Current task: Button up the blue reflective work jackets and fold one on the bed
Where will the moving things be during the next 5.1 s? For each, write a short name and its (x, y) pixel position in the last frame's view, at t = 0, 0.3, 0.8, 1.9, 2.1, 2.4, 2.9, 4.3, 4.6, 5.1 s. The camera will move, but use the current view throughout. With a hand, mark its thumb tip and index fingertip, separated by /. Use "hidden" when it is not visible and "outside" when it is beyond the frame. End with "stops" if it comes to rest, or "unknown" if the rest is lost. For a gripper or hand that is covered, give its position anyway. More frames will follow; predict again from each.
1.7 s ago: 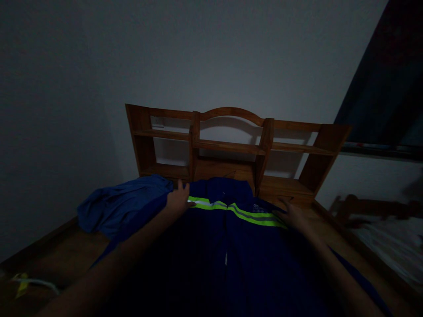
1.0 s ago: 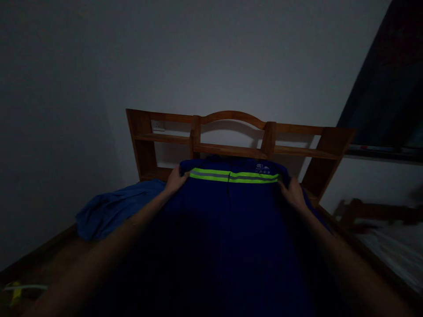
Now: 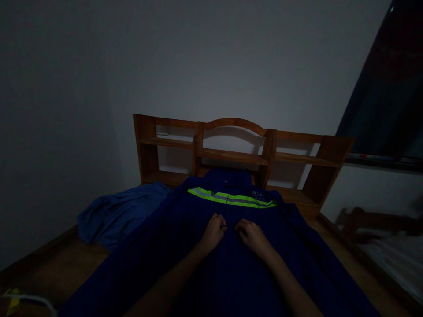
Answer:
left hand: (224, 228)/(225, 225) (227, 225)/(227, 225) (227, 224)/(226, 221) (229, 224)/(230, 223) (230, 222)/(230, 224) (232, 224)/(227, 225) (230, 226)/(227, 225) stops
right hand: (242, 231)/(235, 230) (241, 233)/(235, 235) (241, 232)/(234, 232) (235, 225)/(233, 223) stops

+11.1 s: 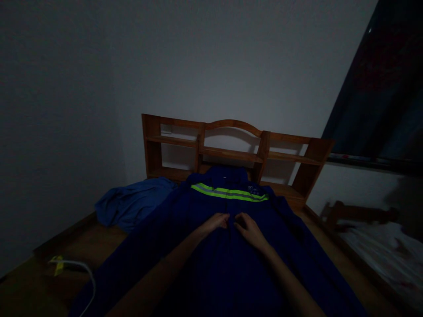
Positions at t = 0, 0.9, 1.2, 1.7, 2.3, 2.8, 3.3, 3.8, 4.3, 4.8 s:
dark blue reflective work jacket: (226, 231) (229, 240) (228, 238) (228, 237) stops
left hand: (230, 215)/(230, 222) (233, 249)/(235, 247) (235, 249)/(237, 244) (227, 250)/(231, 247) (224, 249)/(227, 245) (233, 239)/(232, 241) (227, 244)/(226, 240) (226, 245)/(226, 242) (233, 246)/(227, 241) (231, 249)/(231, 245)
right hand: (236, 224)/(236, 220) (246, 251)/(238, 250) (243, 253)/(235, 249) (245, 248)/(240, 242) (234, 245)/(231, 245) (235, 244)/(236, 242) (233, 248)/(234, 245) (233, 246)/(234, 246) stops

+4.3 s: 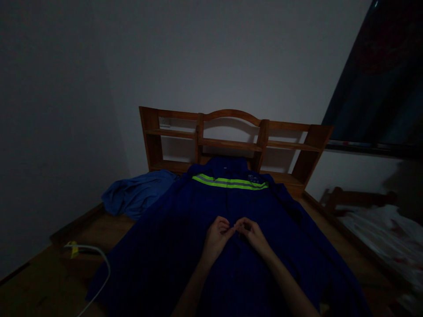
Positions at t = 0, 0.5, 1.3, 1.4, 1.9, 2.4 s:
dark blue reflective work jacket: (227, 220) (227, 220) (227, 223) (227, 223) (227, 224) (227, 230)
left hand: (234, 229)/(229, 225) (232, 231)/(232, 227) (247, 257)/(243, 266) (250, 271)/(247, 280) (244, 295)/(237, 268) (240, 296)/(235, 265)
right hand: (236, 226)/(236, 228) (235, 226)/(236, 228) (241, 220)/(237, 223) (241, 220)/(237, 223) (250, 284)/(247, 280) (241, 295)/(233, 286)

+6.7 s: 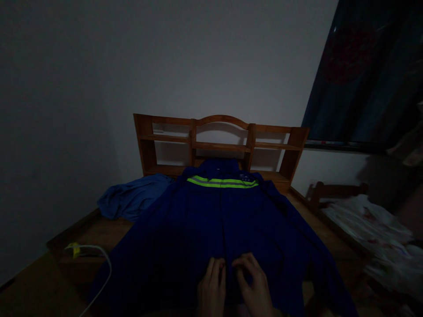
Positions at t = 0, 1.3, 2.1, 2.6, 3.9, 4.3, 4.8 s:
left hand: (224, 269)/(227, 265) (222, 263)/(226, 262) (228, 265)/(225, 261) (225, 263)/(223, 259) stops
right hand: (241, 267)/(234, 267) (234, 264)/(231, 262) (233, 266)/(230, 268) (233, 264)/(229, 267) stops

